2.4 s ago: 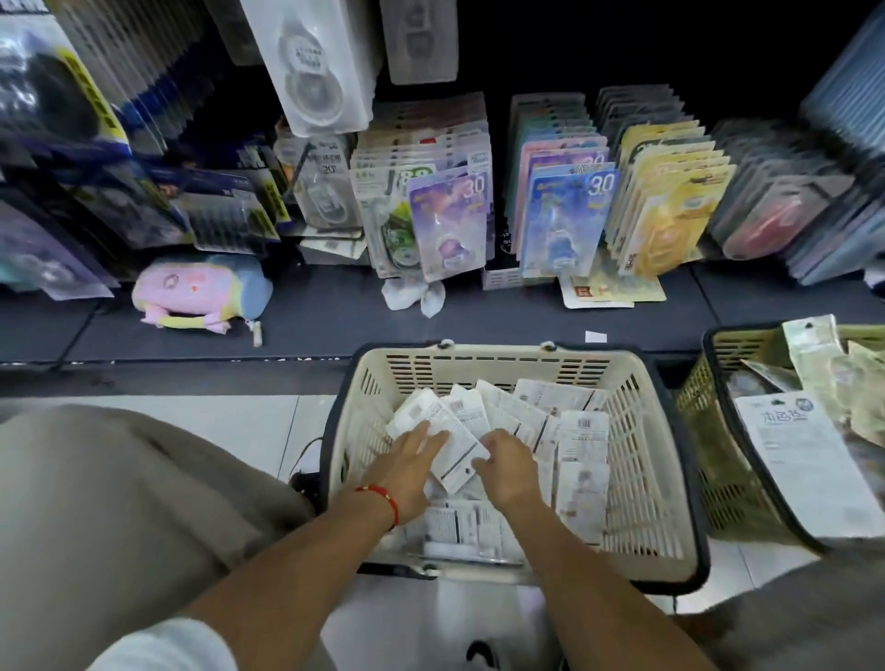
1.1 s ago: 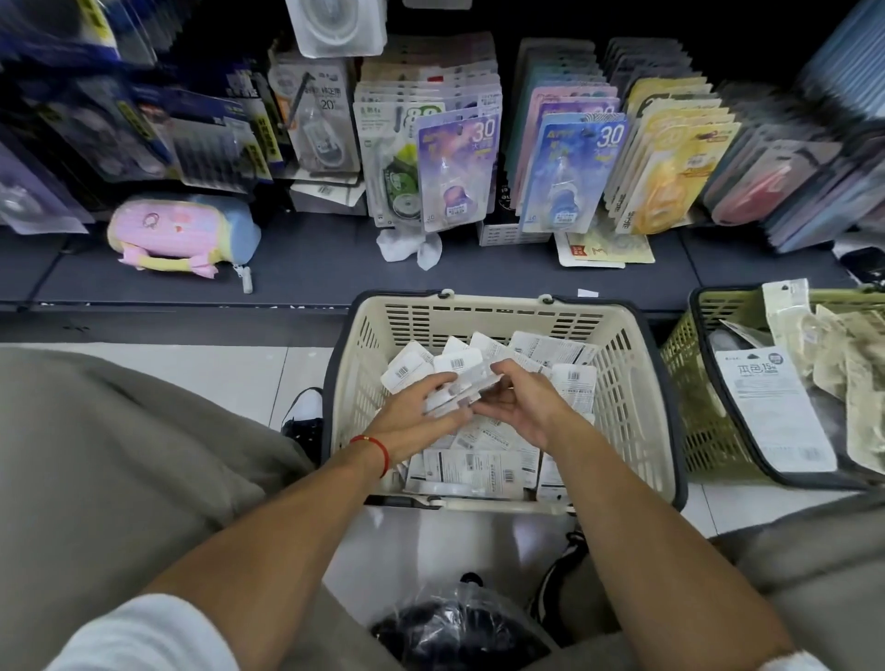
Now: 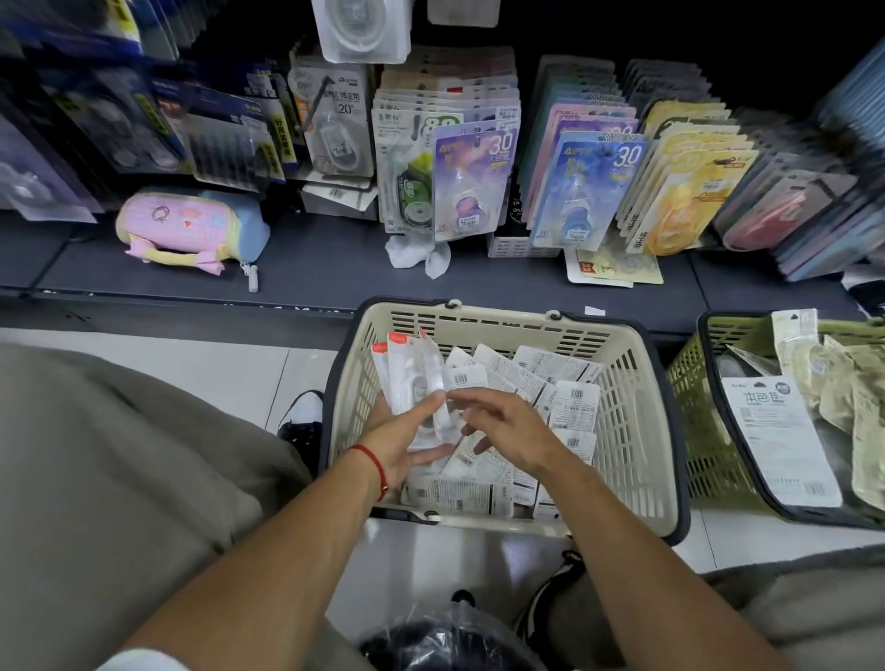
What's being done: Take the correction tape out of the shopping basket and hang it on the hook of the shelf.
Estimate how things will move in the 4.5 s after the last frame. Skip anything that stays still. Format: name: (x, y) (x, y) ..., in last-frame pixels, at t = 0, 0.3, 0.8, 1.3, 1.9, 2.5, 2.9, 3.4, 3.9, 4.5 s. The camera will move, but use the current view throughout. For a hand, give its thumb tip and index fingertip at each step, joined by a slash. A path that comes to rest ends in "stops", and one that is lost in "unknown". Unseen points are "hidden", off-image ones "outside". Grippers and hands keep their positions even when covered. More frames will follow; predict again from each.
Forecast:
white correction tape pack: hidden (510, 387) (530, 350) (499, 270) (557, 129) (622, 12) (553, 64) outside outside outside
white correction tape pack: (431, 390) (445, 403) (440, 357) (455, 283) (514, 60) (512, 70) (476, 56) (361, 30) (341, 13) (389, 18)
white correction tape pack: (402, 374) (399, 387) (389, 346) (415, 288) (463, 51) (429, 29) outside outside outside outside
white correction tape pack: (382, 371) (371, 380) (358, 346) (379, 273) hidden hidden hidden outside outside outside
left hand: (448, 400)/(428, 384) (430, 422)/(414, 394) (431, 379)/(414, 357) (466, 319)/(459, 288) (511, 152)/(509, 101) (485, 71)/(481, 78) (452, 44)/(448, 40) (314, 8)/outside outside outside
right hand: (469, 411)/(447, 399) (491, 492)/(488, 478) (557, 346)/(559, 347) (503, 288)/(519, 255) (539, 133)/(593, 23) (652, 23)/(621, 50) (594, 49)/(586, 66) outside outside outside/(432, 57)

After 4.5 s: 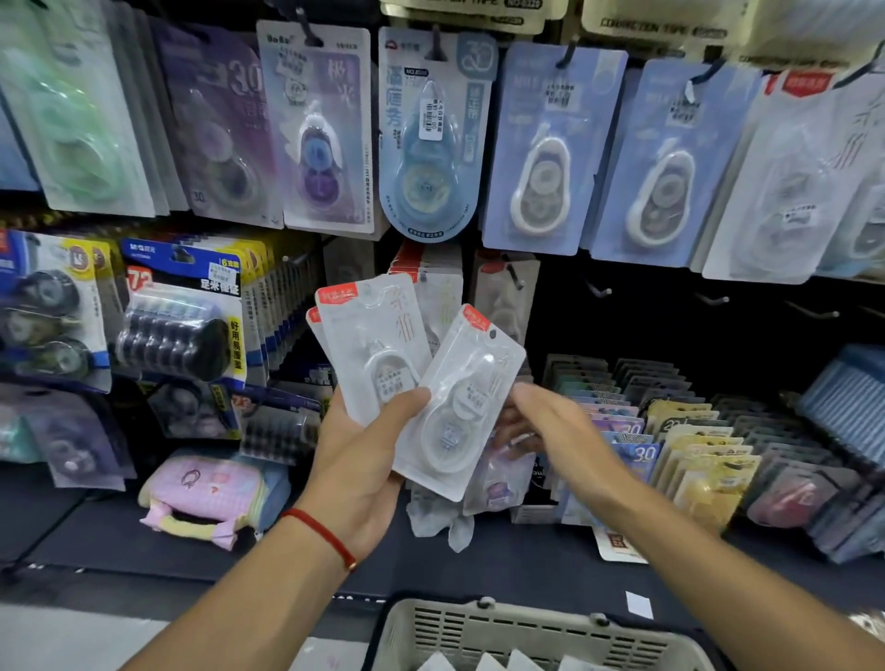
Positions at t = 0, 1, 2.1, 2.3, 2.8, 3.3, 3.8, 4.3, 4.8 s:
white correction tape pack: (460, 403) (515, 348) hidden hidden hidden hidden hidden hidden hidden
white correction tape pack: (378, 351) (413, 374) (524, 355) (525, 354) (528, 316) hidden hidden hidden hidden
white correction tape pack: (321, 336) (357, 354) (409, 383) (403, 377) (472, 369) (525, 353) (521, 345) (501, 309) (495, 298)
left hand: (429, 394)/(406, 347) (445, 405)/(409, 362) (418, 396)/(417, 374) (414, 400)/(411, 372) (466, 403)/(468, 367) (503, 398)/(483, 349) (473, 412)/(470, 359) (432, 419)/(434, 342) (431, 427)/(438, 353)
right hand: (513, 384)/(487, 414) (532, 353)/(538, 360) (540, 361)/(547, 351) (542, 358)/(551, 349) (509, 385)/(495, 392) (547, 371)/(545, 356) (536, 396)/(552, 362) (494, 377)/(487, 324) (511, 367)/(492, 328)

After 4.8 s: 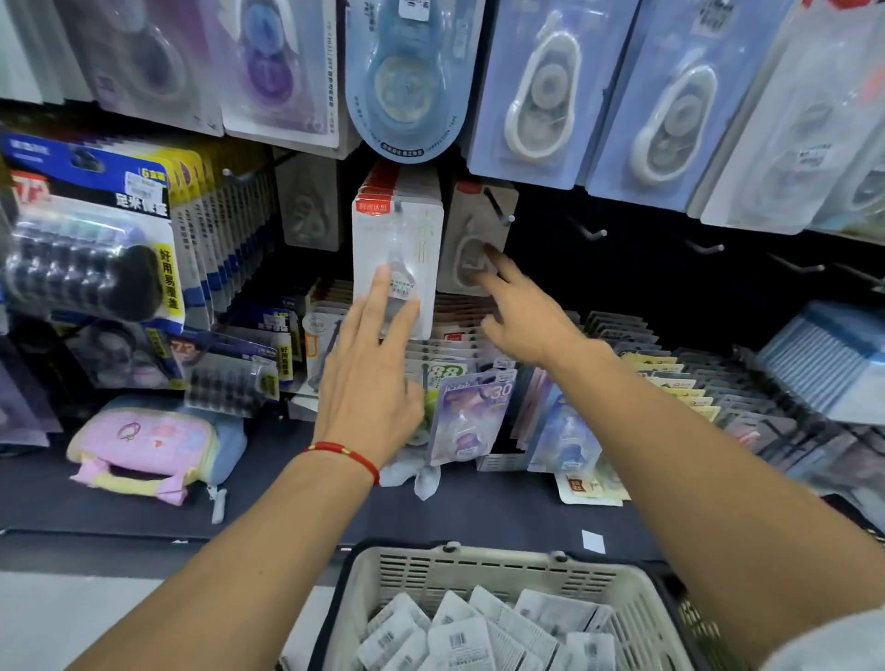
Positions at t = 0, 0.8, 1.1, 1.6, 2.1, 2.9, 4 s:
white correction tape pack: (476, 238) (519, 298) stops
white correction tape pack: hidden hidden hidden hidden hidden outside (408, 611)
white correction tape pack: hidden hidden hidden (542, 658) (420, 665) (388, 663) hidden
left hand: (403, 377)/(412, 297) outside outside outside/(517, 627) outside (438, 668)/outside (454, 613)/(464, 592)
right hand: (489, 315)/(469, 273) outside/(557, 628) outside/(527, 650) (577, 632)/(575, 650) outside outside (521, 667)/(506, 648)

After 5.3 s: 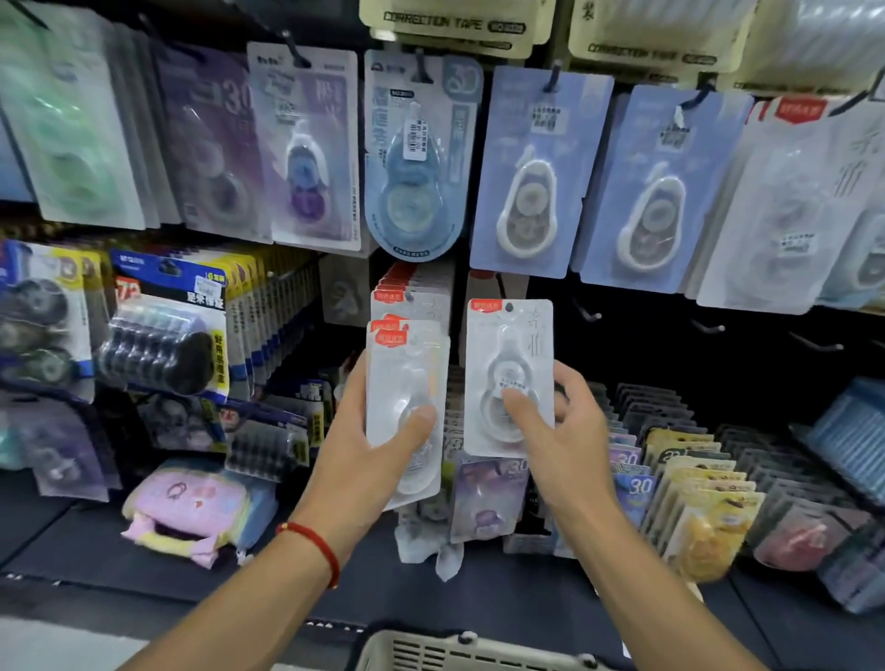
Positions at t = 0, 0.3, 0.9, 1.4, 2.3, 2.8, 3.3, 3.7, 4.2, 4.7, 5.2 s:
white correction tape pack: (509, 376) (502, 364) (501, 348) hidden hidden hidden hidden hidden hidden hidden hidden
white correction tape pack: (405, 412) (391, 408) (444, 421) (503, 382) (511, 348) hidden hidden hidden hidden hidden hidden
white correction tape pack: hidden hidden (388, 376) (386, 392) (453, 396) (507, 377) (504, 345) hidden hidden hidden hidden
white correction tape pack: hidden hidden hidden hidden (396, 382) (405, 388) (429, 389) (495, 385) (503, 378) (491, 330) (492, 348)
left hand: (431, 406)/(399, 342) (416, 400)/(374, 330) (437, 394)/(410, 345) (400, 389)/(375, 345) (437, 405)/(427, 378) (412, 421)/(407, 382) (422, 423)/(412, 397) (468, 437)/(452, 379) (475, 432)/(463, 381) (426, 453)/(423, 362) (409, 462)/(416, 387)
right hand: (506, 390)/(528, 360) (506, 392)/(536, 373) (457, 453)/(472, 426) (510, 404)/(534, 383) (461, 431)/(483, 421) (506, 404)/(533, 404) (490, 424)/(488, 423) (508, 405)/(511, 392) (533, 407)/(535, 384) (483, 406)/(481, 358) (507, 437)/(501, 393)

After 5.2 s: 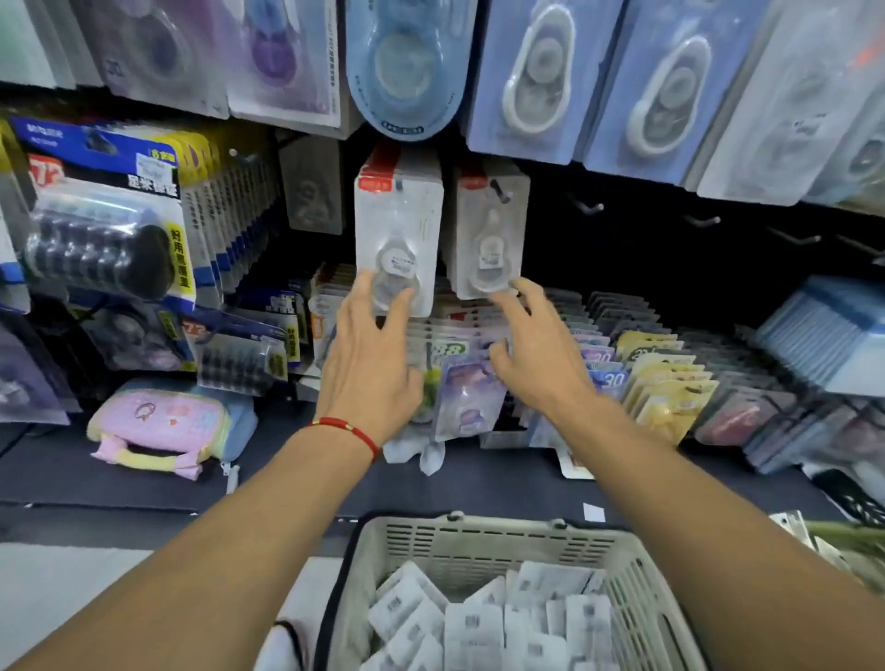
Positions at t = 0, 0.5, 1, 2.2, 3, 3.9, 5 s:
white correction tape pack: hidden hidden hidden hidden (543, 641) (566, 625) (530, 279)
white correction tape pack: hidden hidden hidden hidden hidden (495, 623) (405, 320)
white correction tape pack: hidden hidden hidden hidden hidden (507, 513) (413, 215)
white correction tape pack: hidden hidden hidden (382, 655) (431, 632) (448, 588) (342, 285)
left hand: (405, 365)/(409, 290) (449, 665)/(466, 637) outside outside/(419, 643) (463, 618)/(501, 620) outside/(476, 568) (410, 337)/(377, 277)
right hand: (500, 340)/(493, 298) (611, 665)/(585, 605) outside/(585, 670) outside/(514, 648) (541, 661)/(529, 623) (536, 657)/(545, 565) (523, 283)/(539, 260)

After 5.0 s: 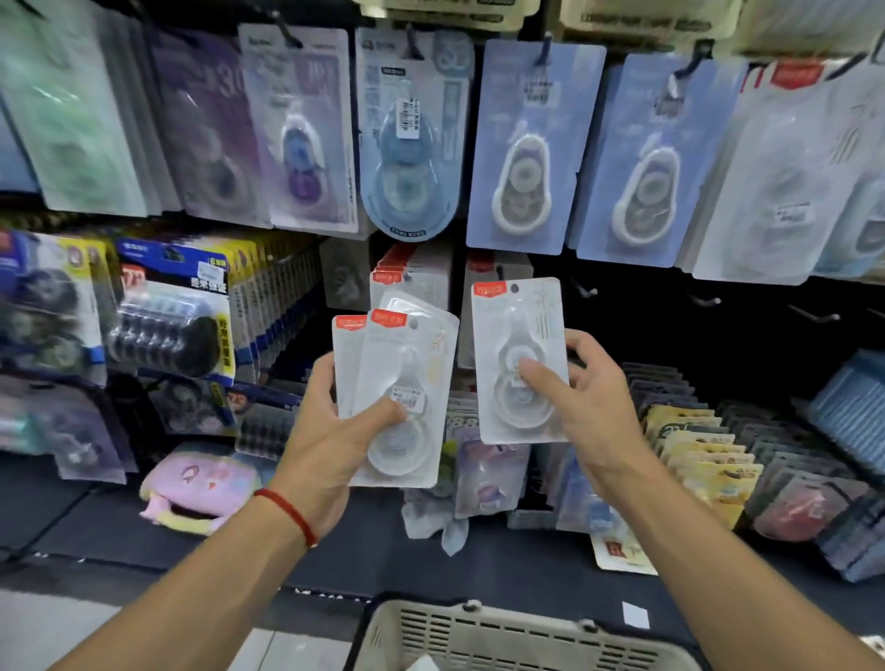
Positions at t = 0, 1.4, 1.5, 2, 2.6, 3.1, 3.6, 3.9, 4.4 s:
white correction tape pack: (520, 360) (504, 287) (504, 287) hidden hidden hidden hidden hidden hidden
white correction tape pack: (402, 398) (488, 388) (502, 385) (507, 355) (502, 316) hidden hidden hidden hidden
white correction tape pack: (415, 303) (421, 368) (428, 370) (403, 362) (462, 429) (518, 363) (508, 355) (498, 339) hidden
white correction tape pack: (347, 367) (387, 361) (384, 365) (343, 353) (418, 367) (389, 394) (379, 391) (403, 390) (502, 359)
left hand: (406, 415)/(380, 358) (442, 383)/(422, 352) (436, 382)/(413, 348) (391, 368)/(364, 333) (450, 413)/(426, 370) (400, 398)/(393, 366) (388, 400)/(383, 366) (411, 402)/(394, 374) (469, 420)/(459, 360)
right hand: (516, 363)/(533, 340) (495, 404)/(503, 379) (505, 392)/(513, 375) (521, 350)/(529, 339) (467, 434)/(485, 342) (534, 374)/(539, 389) (526, 366)/(514, 379) (519, 382)/(540, 374) (516, 371)/(518, 363)

